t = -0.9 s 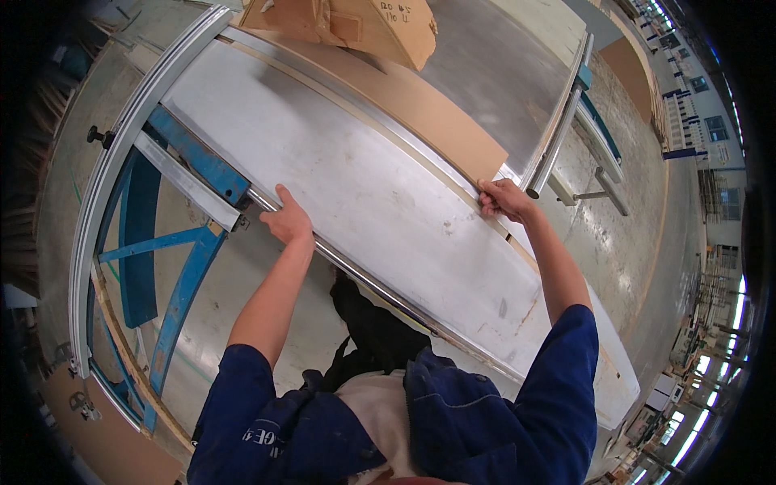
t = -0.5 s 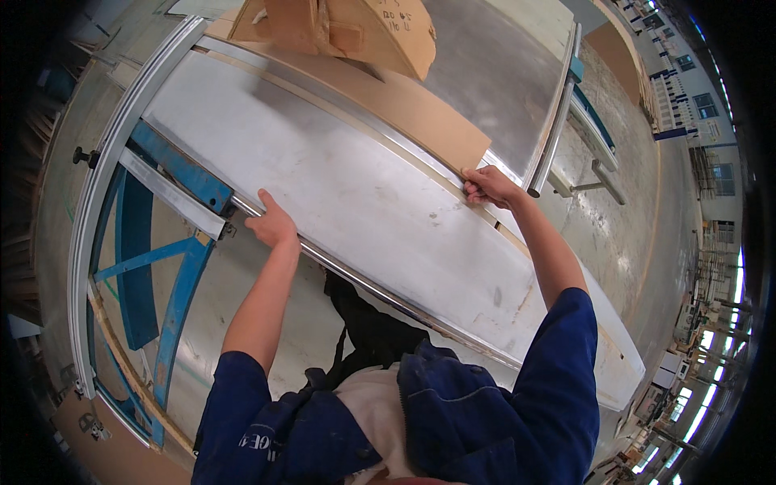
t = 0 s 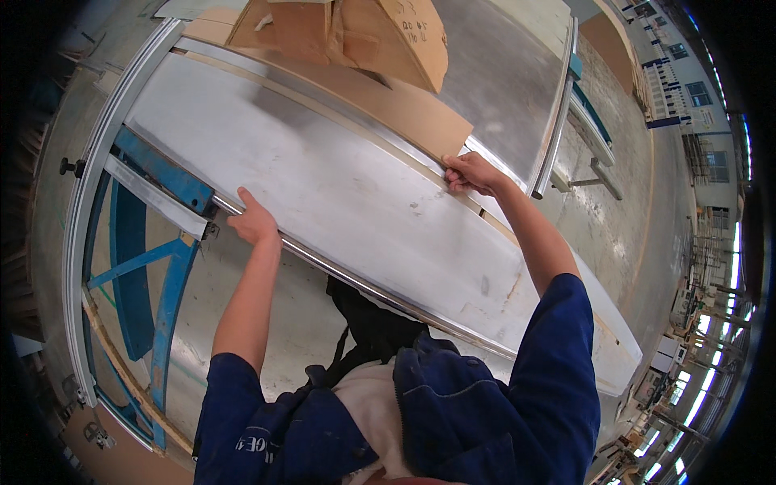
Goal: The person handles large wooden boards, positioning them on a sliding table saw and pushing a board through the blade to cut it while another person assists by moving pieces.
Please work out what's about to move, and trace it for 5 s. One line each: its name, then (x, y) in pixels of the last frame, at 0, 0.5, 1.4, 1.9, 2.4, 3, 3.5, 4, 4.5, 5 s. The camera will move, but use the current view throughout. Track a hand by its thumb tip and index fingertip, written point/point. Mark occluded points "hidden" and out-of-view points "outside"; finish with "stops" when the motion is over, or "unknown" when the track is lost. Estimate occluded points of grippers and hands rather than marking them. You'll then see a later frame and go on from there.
long brown fibreboard strip: (346, 85) (326, 78) (315, 78) (312, 44) (312, 44) (312, 44) (312, 44) (312, 44) (312, 44) hidden
silver sliding saw table with blue frame: (309, 184) (303, 178) (296, 175) (274, 118) (274, 118) (259, 118) (281, 118) (272, 95) (285, 87) (306, 80)
left hand: (241, 187)/(239, 216) (237, 184)/(234, 213) (236, 181)/(230, 210) (234, 283)/(223, 280) (173, 320)/(169, 319) (191, 275)/(184, 268) (208, 281)/(205, 271) (197, 265)/(197, 257) (185, 267)/(174, 252) (179, 282)/(167, 270)
right hand: (445, 157)/(450, 174) (435, 152)/(440, 169) (425, 148)/(432, 165) (350, 204)/(363, 214) (230, 234)/(235, 230) (173, 188)/(178, 185) (170, 195)/(173, 192) (168, 181)/(172, 181) (233, 183)/(241, 181) (293, 189)/(302, 188)

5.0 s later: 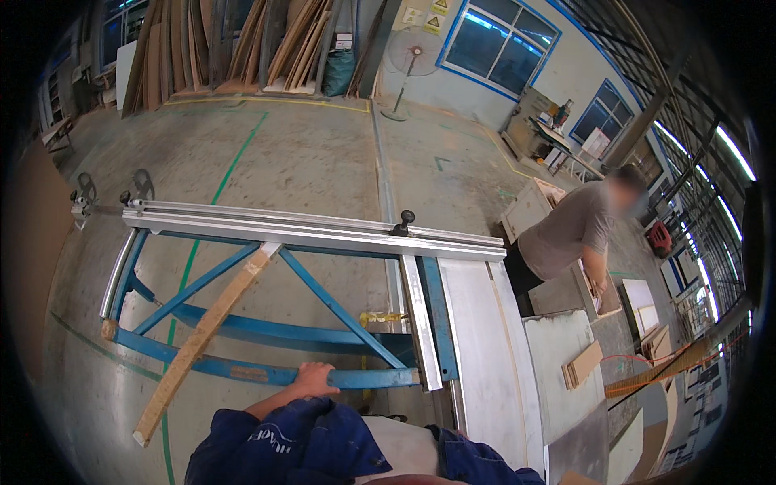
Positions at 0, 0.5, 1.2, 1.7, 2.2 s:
silver sliding saw table with blue frame: (491, 370) (463, 375) (454, 385) stops
left hand: (337, 393)/(332, 371) (306, 381)/(306, 359) (305, 374)/(298, 355) (321, 367)/(316, 349) (366, 381)/(365, 367)
right hand: (447, 431)/(446, 434) (455, 409)/(454, 409) (467, 415)/(466, 414) (464, 420)/(463, 419) (458, 418)/(458, 418)

